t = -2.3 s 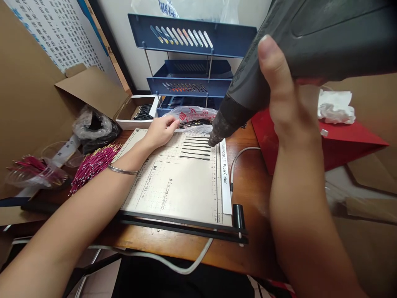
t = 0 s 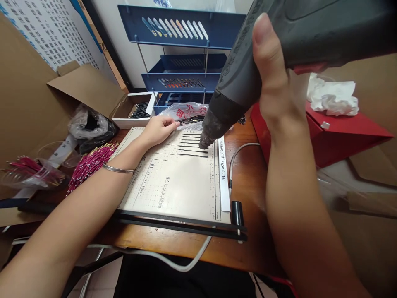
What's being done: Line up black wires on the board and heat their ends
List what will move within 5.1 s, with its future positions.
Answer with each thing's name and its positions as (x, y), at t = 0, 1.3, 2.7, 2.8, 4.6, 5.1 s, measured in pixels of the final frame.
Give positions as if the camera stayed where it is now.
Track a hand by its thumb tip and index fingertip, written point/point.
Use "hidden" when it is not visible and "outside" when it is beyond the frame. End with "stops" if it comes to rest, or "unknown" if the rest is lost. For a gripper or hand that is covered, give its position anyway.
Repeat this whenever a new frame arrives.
dark gray heat gun: (288, 37) (287, 45) (296, 42) (298, 40) (261, 54) (253, 59)
left hand: (179, 124)/(173, 132) (180, 125)/(171, 135) (175, 133)/(164, 138) (173, 133)/(163, 137) (171, 128)/(155, 135) (172, 129)/(156, 136)
right hand: (258, 28)/(254, 10) (257, 42)/(267, 23) (265, 34)/(289, 16) (270, 32)/(290, 14) (267, 19)/(265, 5) (264, 27)/(266, 7)

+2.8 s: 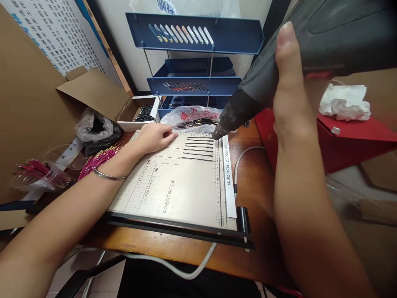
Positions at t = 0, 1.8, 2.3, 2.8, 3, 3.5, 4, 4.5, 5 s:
dark gray heat gun: (307, 46) (270, 61) (262, 66) (276, 59) (274, 64) (262, 69) (268, 63) (275, 63) (267, 64)
left hand: (177, 136)/(167, 140) (175, 131)/(160, 138) (176, 132)/(160, 140) (181, 133)/(176, 133) (190, 146)/(190, 129) (192, 158)/(196, 131) (192, 157)/(196, 134) (192, 151)/(194, 133) (194, 144)/(197, 130)
right hand: (278, 38)/(298, 21) (277, 27)/(274, 12) (275, 35)/(276, 14) (292, 26)/(298, 7) (289, 28)/(287, 13) (270, 45)/(275, 21) (281, 36)/(284, 15) (288, 35)/(294, 12) (273, 41)/(292, 18)

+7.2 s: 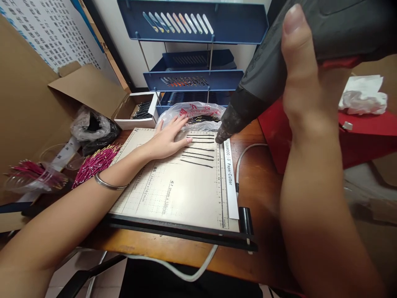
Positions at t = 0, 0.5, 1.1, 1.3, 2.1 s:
dark gray heat gun: (276, 56) (284, 51) (284, 51) (281, 52) (287, 45)
left hand: (193, 138)/(189, 117) (190, 132)/(186, 115) (196, 146)/(201, 135) (192, 140)/(199, 137) (198, 161)/(202, 132)
right hand: (289, 19)/(297, 4) (297, 15)/outside (297, 19)/(310, 6) (292, 27)/(314, 2) (303, 1)/outside

